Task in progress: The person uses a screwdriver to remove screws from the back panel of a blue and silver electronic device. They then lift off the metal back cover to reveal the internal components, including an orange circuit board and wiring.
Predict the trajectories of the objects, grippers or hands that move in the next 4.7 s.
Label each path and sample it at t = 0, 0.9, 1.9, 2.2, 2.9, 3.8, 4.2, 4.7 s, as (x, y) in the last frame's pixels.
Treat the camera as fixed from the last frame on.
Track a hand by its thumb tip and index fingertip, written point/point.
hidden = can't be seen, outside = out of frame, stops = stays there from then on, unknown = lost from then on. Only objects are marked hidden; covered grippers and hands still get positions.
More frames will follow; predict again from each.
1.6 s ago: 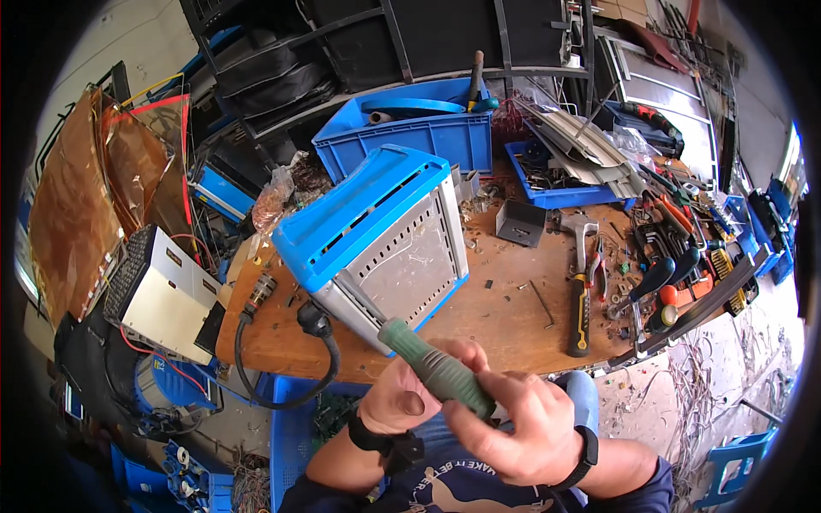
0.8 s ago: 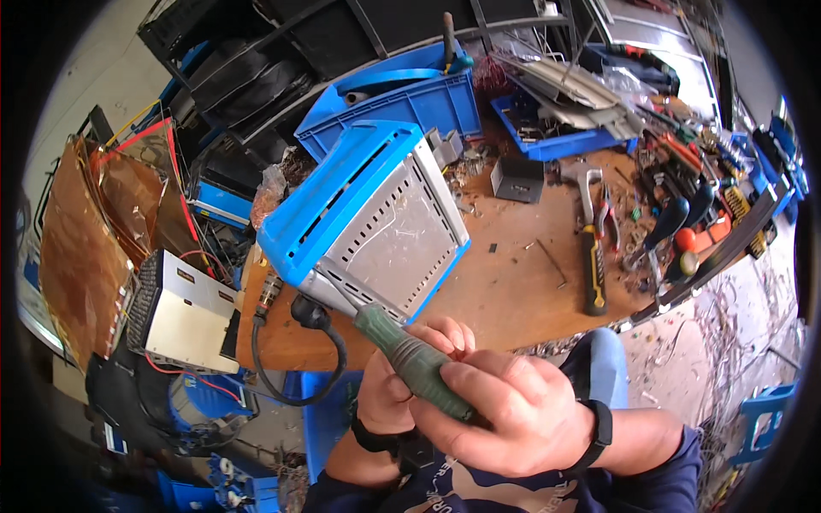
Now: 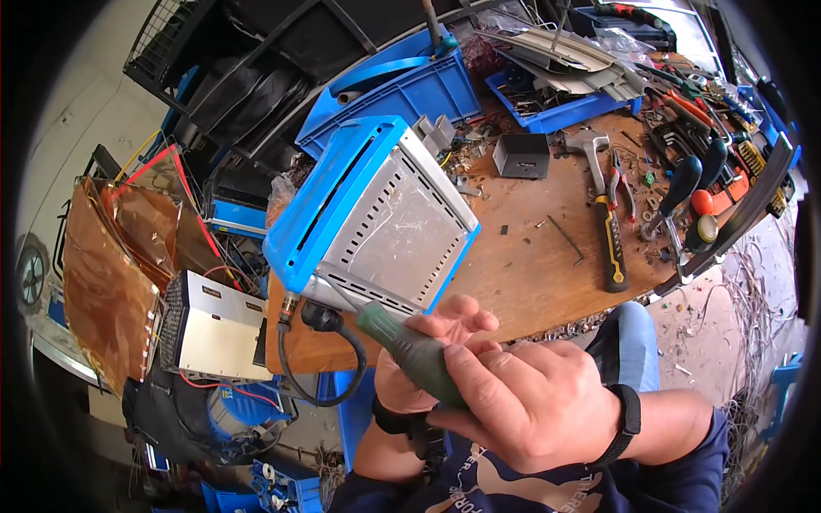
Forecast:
green-handled screwdriver: (395, 337) (396, 335) (403, 331) (403, 330) (536, 275) (529, 261) stops
left hand: (400, 374)/(431, 322) (381, 376)/(434, 324) (398, 365)/(450, 291) (385, 374)/(451, 311) (534, 277)/(556, 286) (519, 256)/(529, 264) stops
right hand: (463, 407)/(449, 356) (457, 413)/(418, 389) (473, 400)/(429, 372) (470, 400)/(429, 378) (568, 292)/(569, 274) (554, 268)/(554, 263) stops

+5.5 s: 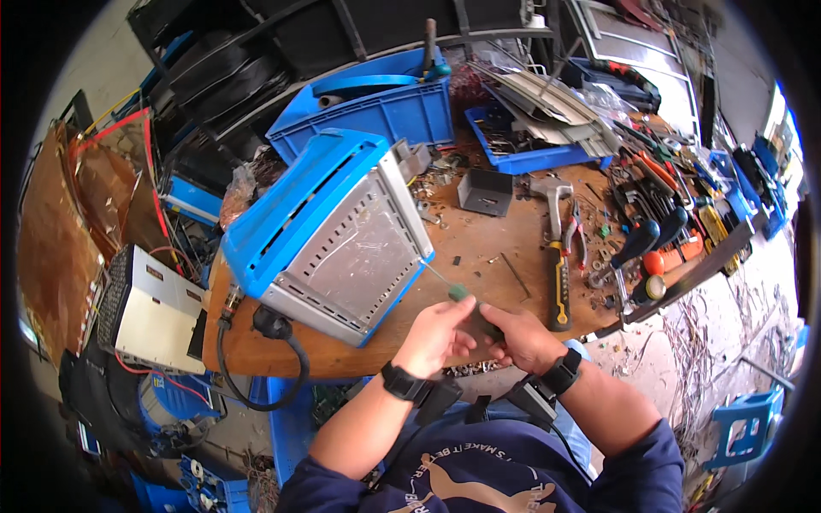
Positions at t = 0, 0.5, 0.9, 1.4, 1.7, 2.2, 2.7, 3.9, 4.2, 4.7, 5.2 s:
green-handled screwdriver: (466, 301) (470, 297) (470, 297) (471, 298) (471, 297) (474, 292) (462, 284) (468, 295) (465, 293) (474, 293) (475, 292)
left hand: (471, 300)/(474, 312) (243, 198)/(242, 194) (267, 204)/(267, 202) (263, 207)/(266, 207) (263, 210)/(266, 207) (264, 209)/(265, 205) (261, 210)/(263, 205) (460, 306)/(461, 323) (474, 291)/(473, 313) (486, 295)/(482, 315) (493, 293)/(490, 315)
right hand: (485, 306)/(480, 325) (491, 299)/(488, 314) (488, 295)/(486, 316) (482, 305)/(484, 320) (479, 319)/(495, 306) (502, 281)/(493, 297) (480, 314)/(473, 288) (479, 304)/(480, 295) (476, 312)/(483, 286) (500, 323)/(505, 297) (503, 321)/(508, 295)

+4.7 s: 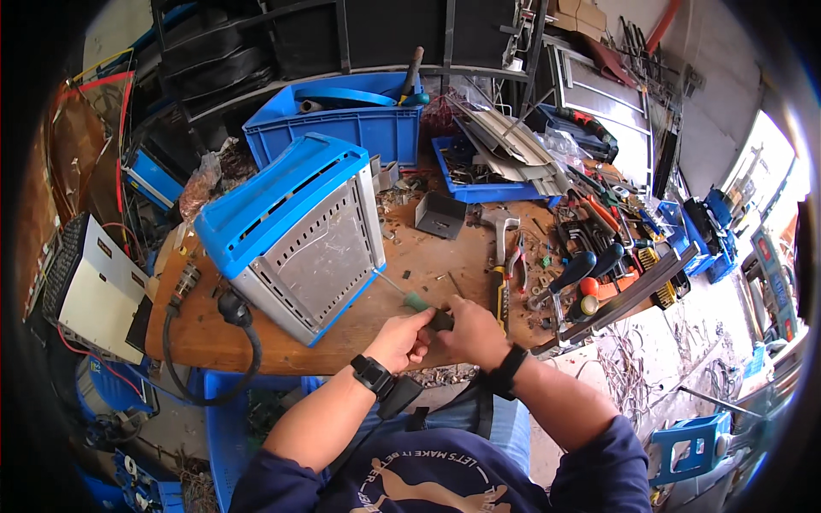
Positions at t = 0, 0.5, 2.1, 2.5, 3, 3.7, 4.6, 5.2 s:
right hand: (442, 334)/(448, 311) (445, 333)/(451, 310) (453, 332)/(454, 328) (447, 329)/(455, 323) (447, 334)/(454, 318) (452, 329)/(458, 332) (440, 336)/(455, 322) (441, 341)/(451, 329)

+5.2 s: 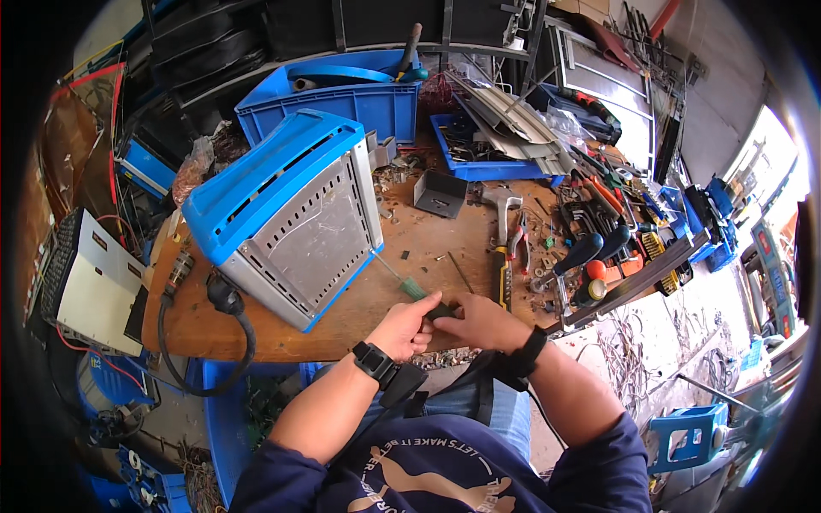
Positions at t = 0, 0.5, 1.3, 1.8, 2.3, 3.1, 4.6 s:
right hand: (442, 325)/(452, 312) (448, 317)/(460, 304) (456, 316)/(463, 303) (454, 312)/(467, 298) (451, 310)/(464, 292) (449, 312)/(460, 303) (449, 309)/(461, 300)

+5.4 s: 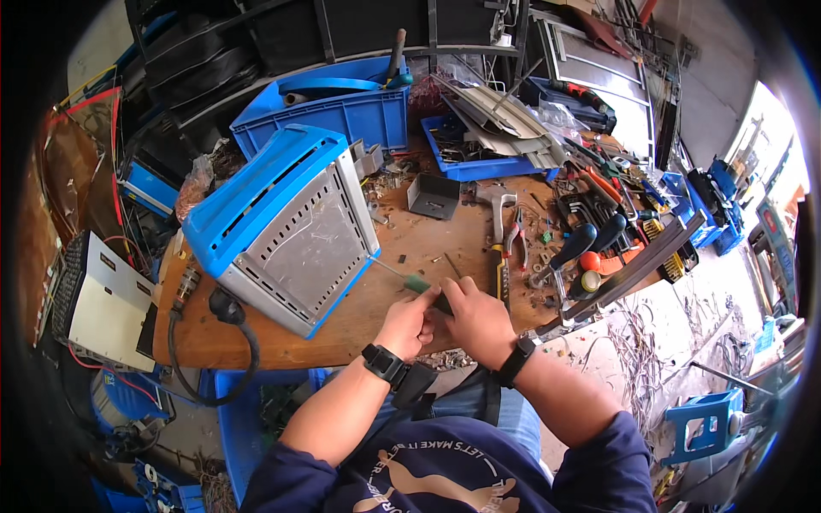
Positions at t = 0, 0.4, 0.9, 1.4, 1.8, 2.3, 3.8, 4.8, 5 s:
green-handled screwdriver: (421, 285) (421, 282) (420, 286) (420, 287) (420, 287) (418, 287) (420, 288) (447, 260) (447, 260)
left hand: (435, 288)/(429, 303) (430, 283)/(429, 298) (435, 286)/(433, 305) (430, 285)/(431, 303) (432, 287)/(433, 303) (431, 288)/(427, 303) (430, 281)/(433, 302) (190, 226)/(186, 213) (216, 211)/(216, 196)
right hand: (449, 318)/(452, 293) (445, 305)/(459, 290) (444, 312)/(451, 296) (445, 310)/(451, 293) (450, 320)/(452, 292) (445, 314)/(450, 292) (445, 319)/(450, 286) (356, 273)/(341, 258) (291, 257)/(264, 244)

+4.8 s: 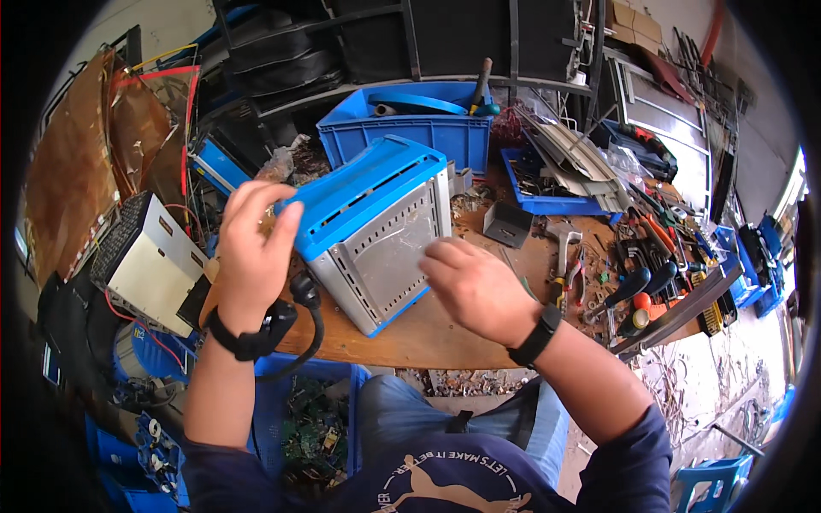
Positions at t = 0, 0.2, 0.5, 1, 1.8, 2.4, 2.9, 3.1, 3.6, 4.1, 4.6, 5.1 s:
green-handled screwdriver: (525, 285) (525, 285) (525, 285) (525, 285) (525, 290) (534, 271) (515, 231) (512, 228) (505, 226) (504, 228) (498, 233) (504, 225)
left hand: (294, 207)/(290, 195) (320, 200)/(319, 187) (337, 200)/(336, 190) (343, 214)/(342, 186) (345, 204)/(339, 183) (345, 206)/(339, 184) (370, 242)/(362, 212) (379, 250)/(369, 220) (383, 242)/(372, 217) (382, 238)/(373, 220) (384, 237)/(375, 220) (378, 233)/(372, 219)
right hand: (439, 282)/(428, 266) (385, 256)/(362, 239) (374, 259)/(354, 240) (368, 252)/(362, 245) (534, 311)/(548, 302) (545, 287)/(563, 277) (541, 258)/(550, 245) (538, 256)/(545, 243) (530, 252)/(538, 239) (529, 252)/(535, 241) (513, 276)/(530, 244) (527, 253)/(543, 233)

